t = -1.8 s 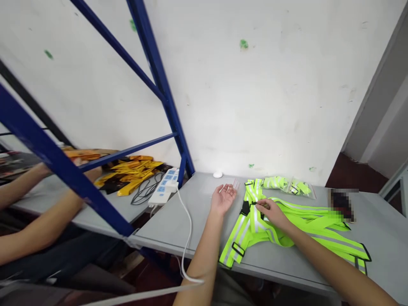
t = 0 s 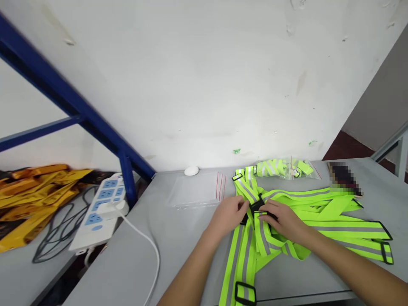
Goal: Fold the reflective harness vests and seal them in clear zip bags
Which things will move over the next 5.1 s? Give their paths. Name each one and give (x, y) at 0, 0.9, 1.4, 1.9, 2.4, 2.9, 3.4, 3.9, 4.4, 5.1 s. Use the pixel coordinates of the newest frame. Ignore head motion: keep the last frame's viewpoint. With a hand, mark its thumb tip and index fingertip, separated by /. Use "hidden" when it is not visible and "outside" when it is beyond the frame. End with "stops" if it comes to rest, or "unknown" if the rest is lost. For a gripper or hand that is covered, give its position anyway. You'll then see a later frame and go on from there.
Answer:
neon green reflective harness vest: (258, 214) (260, 217) (260, 208) (264, 214) (263, 213) (256, 214) (257, 215) (264, 217) (273, 213) (273, 216)
left hand: (249, 201)/(242, 212) (254, 217)/(265, 216) (253, 227)/(265, 214) (256, 216)/(272, 213) (253, 215)/(261, 206) (243, 196)/(240, 211) (247, 193)/(243, 194) (255, 206)/(260, 201) (270, 217)/(273, 207) (259, 213)/(270, 205)
right hand: (260, 216)/(257, 214) (264, 244)/(261, 225) (266, 225)/(259, 222) (271, 227)/(266, 211) (280, 220)/(267, 226) (271, 235)/(261, 236) (272, 239)/(258, 236) (283, 231)/(262, 224) (280, 219)/(269, 214) (286, 222)/(269, 214)

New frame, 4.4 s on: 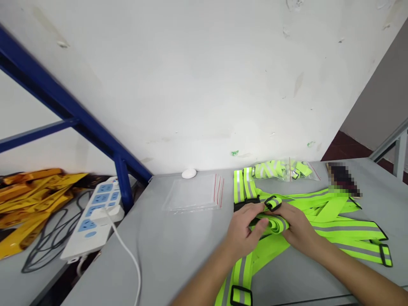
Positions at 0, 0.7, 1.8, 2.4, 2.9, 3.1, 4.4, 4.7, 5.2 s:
neon green reflective harness vest: (272, 216) (272, 219) (254, 173) (288, 183) (270, 249) (272, 251) (271, 182) (272, 180) (289, 187)
left hand: (269, 220)/(272, 209) (258, 215)/(269, 208) (256, 215)/(263, 174) (232, 163)/(237, 158) (220, 184)/(239, 170) (263, 239)/(272, 213) (283, 207)/(287, 205) (271, 189)/(271, 183) unknown
right hand: (279, 222)/(268, 217) (286, 225)/(268, 217) (261, 152)/(256, 153) (336, 185)/(319, 177) (306, 268)/(283, 268) (291, 265)/(279, 261) (284, 174)/(280, 167) (284, 171)/(280, 164) (303, 177)/(296, 170)

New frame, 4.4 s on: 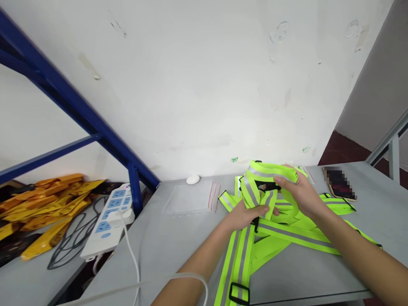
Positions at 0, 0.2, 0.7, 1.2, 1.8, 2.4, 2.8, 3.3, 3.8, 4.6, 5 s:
neon green reflective harness vest: (264, 185) (265, 184) (278, 189) (287, 210) (266, 230) (265, 215) (266, 219) (266, 222) (258, 224) stops
left hand: (274, 207)/(280, 206) (265, 191)/(266, 187) unknown
right hand: (274, 177)/(272, 171) (274, 175)/(272, 168) (289, 180)/(286, 173) (317, 204)/(311, 198) (286, 250)/(271, 242) (273, 221)/(272, 215) (272, 216)/(275, 220) (272, 226)/(270, 209) (268, 228)/(254, 222) (269, 245)/(266, 247) (265, 273)/(270, 253)

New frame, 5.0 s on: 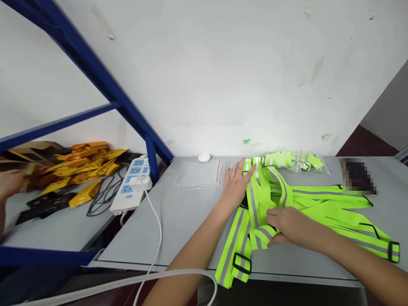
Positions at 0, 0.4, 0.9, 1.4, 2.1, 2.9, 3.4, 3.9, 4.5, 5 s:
neon green reflective harness vest: (264, 204) (266, 202) (266, 196) (270, 194) (274, 195) (255, 178) (256, 178) (259, 196) (265, 190) (269, 186)
left hand: (236, 183)/(255, 166) (255, 200)/(265, 187) (260, 225)/(267, 213) (255, 206)/(266, 190) (256, 203)/(274, 188) (252, 180)/(249, 172) (246, 176)/(247, 171) (248, 189)/(258, 191) (260, 197)/(264, 195) (245, 187)/(257, 177)
right hand: (268, 248)/(273, 232) (260, 227)/(265, 214) (266, 208)/(273, 205) (272, 210)/(274, 187) (273, 210)/(277, 183) (277, 192)/(285, 196) (290, 181)/(294, 181) (270, 178)/(267, 184) (280, 177)/(256, 166) (293, 176)/(281, 171)

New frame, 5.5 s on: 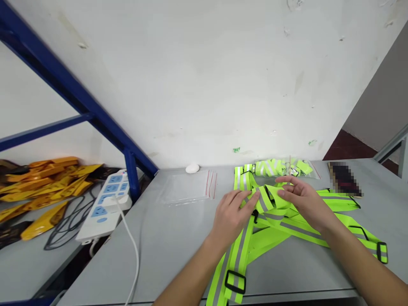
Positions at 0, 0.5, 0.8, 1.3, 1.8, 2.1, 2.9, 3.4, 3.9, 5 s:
neon green reflective harness vest: (269, 199) (269, 201) (262, 196) (263, 196) (260, 198) (265, 205) (265, 208) (270, 213) stops
left hand: (247, 202)/(260, 194) (249, 205)/(260, 192) (240, 199)/(245, 184) (245, 203)/(251, 188) (248, 206)/(255, 197) (251, 209)/(260, 199) (243, 204)/(251, 197) (251, 209)/(259, 203) (252, 215)/(259, 209) (259, 217)/(264, 209)
right hand: (277, 189)/(275, 183) (275, 196)/(268, 186) (276, 198)/(271, 181) (270, 199)/(266, 191) (265, 215)/(257, 211) (274, 202)/(268, 189) (284, 200)/(271, 203) (276, 195)/(274, 203) (282, 206)/(275, 194) (277, 198)/(271, 200)

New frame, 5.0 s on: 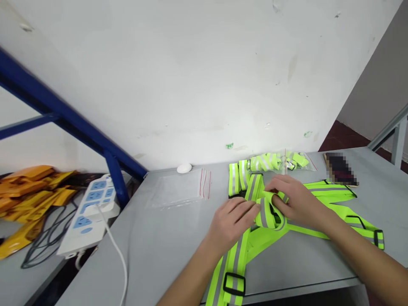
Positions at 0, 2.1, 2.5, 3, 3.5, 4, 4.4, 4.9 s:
neon green reflective harness vest: (270, 212) (237, 204) (240, 197) (241, 206) (237, 192) (231, 195) (229, 195) (235, 198)
right hand: (274, 195)/(269, 197) (223, 206)/(239, 170) (229, 203)/(237, 167) (236, 190)/(241, 162) (234, 192)/(233, 185) (228, 199)/(223, 184) (241, 218)/(244, 192) (245, 190)/(251, 188)

